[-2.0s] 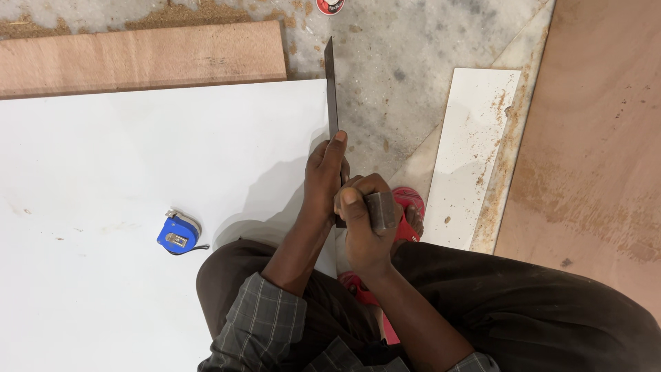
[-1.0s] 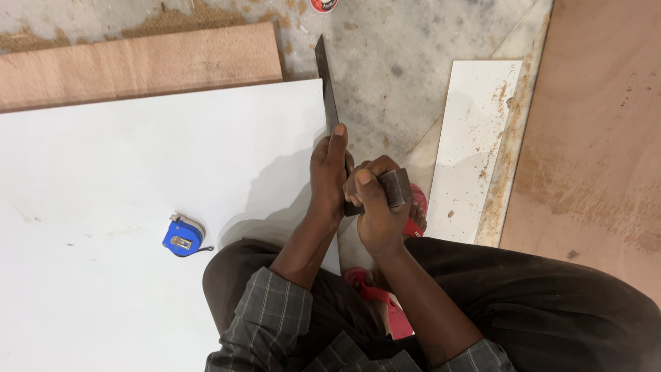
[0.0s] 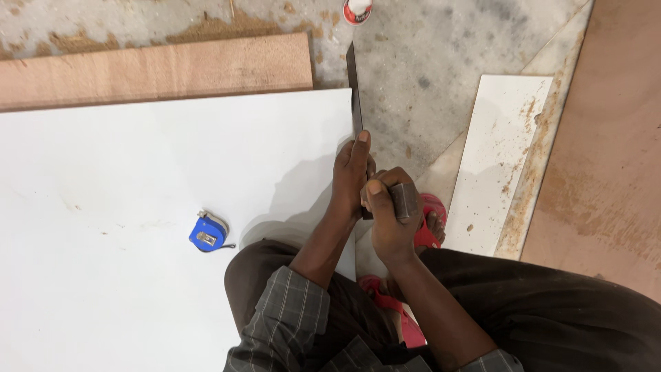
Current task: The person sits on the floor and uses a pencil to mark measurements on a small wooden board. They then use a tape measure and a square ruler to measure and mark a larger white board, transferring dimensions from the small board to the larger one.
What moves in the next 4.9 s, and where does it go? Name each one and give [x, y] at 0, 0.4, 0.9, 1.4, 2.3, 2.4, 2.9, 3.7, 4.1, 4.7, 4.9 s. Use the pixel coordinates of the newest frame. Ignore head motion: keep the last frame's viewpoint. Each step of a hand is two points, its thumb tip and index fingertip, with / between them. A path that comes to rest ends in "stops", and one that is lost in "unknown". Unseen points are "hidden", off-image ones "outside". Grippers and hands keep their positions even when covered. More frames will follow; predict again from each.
metal try square: [358, 124] [358, 126] [359, 127] [357, 130] [361, 122] [360, 124] [322, 114] [19, 214] [13, 221] [75, 201] [75, 201]
left hand: [364, 134]/[365, 161] [362, 135]/[364, 162] [365, 136]/[366, 162] [362, 134]/[364, 161] [361, 133]/[362, 157] [361, 134]/[362, 158] [312, 143]/[315, 158] [91, 252]/[65, 253] [90, 242]/[40, 248] [200, 238]/[175, 226] [234, 236]/[198, 215]
right hand: [374, 182]/[375, 197] [378, 185]/[380, 195] [384, 187]/[382, 197] [369, 188]/[372, 199] [378, 184]/[378, 195] [375, 186]/[375, 196] [309, 237]/[324, 213] [346, 118]/[345, 101] [346, 116]/[348, 104] [350, 109]/[350, 106] [351, 109]/[350, 105]

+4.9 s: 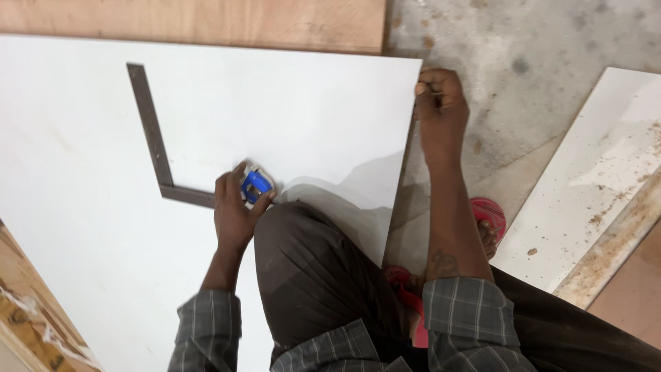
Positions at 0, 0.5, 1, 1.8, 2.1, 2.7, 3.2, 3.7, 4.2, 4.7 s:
blue tape measure: [256, 185] [235, 175] [235, 175] [235, 175] [242, 161] [369, 102] [388, 85] [402, 89] [368, 73] [362, 73]
black pencil: hidden hidden [245, 297] [260, 216] [462, 122] [468, 83] [459, 56] [466, 62] [478, 59] [461, 60]
left hand: [272, 194]/[244, 166] [273, 238]/[252, 237] [286, 271]/[274, 273] [279, 204]/[268, 190] [263, 174]/[235, 146] [389, 115]/[371, 73] [401, 104]/[390, 58] [404, 108]/[400, 61] [382, 77]/[373, 58] [372, 75]/[370, 57]
right hand: [419, 87]/[419, 83] [342, 119]/[355, 118] [287, 310]/[277, 301] [300, 177]/[297, 168] [453, 92]/[453, 82] [432, 80]/[444, 65] [419, 72]/[431, 58] [423, 72]/[432, 56] [435, 72]/[444, 56] [426, 58]/[438, 57]

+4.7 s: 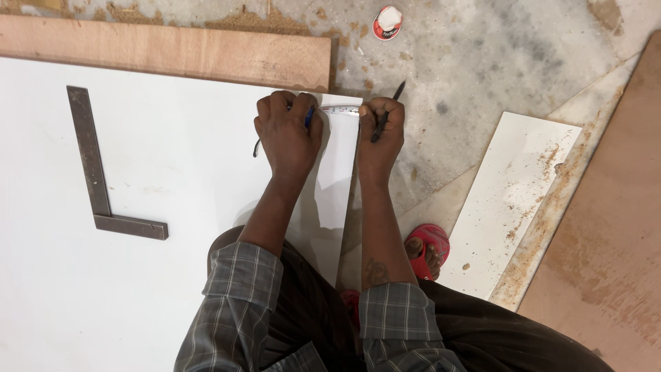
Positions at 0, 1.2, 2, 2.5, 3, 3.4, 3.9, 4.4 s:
blue tape measure: [308, 117] hidden [300, 109] [298, 107] stops
black pencil: [387, 112] [375, 115] [421, 120] [384, 133] [372, 135] stops
right hand: [362, 107]/[371, 107] [360, 109]/[366, 103] [428, 92]/[425, 96] [368, 118]/[370, 115] [355, 122]/[358, 115] stops

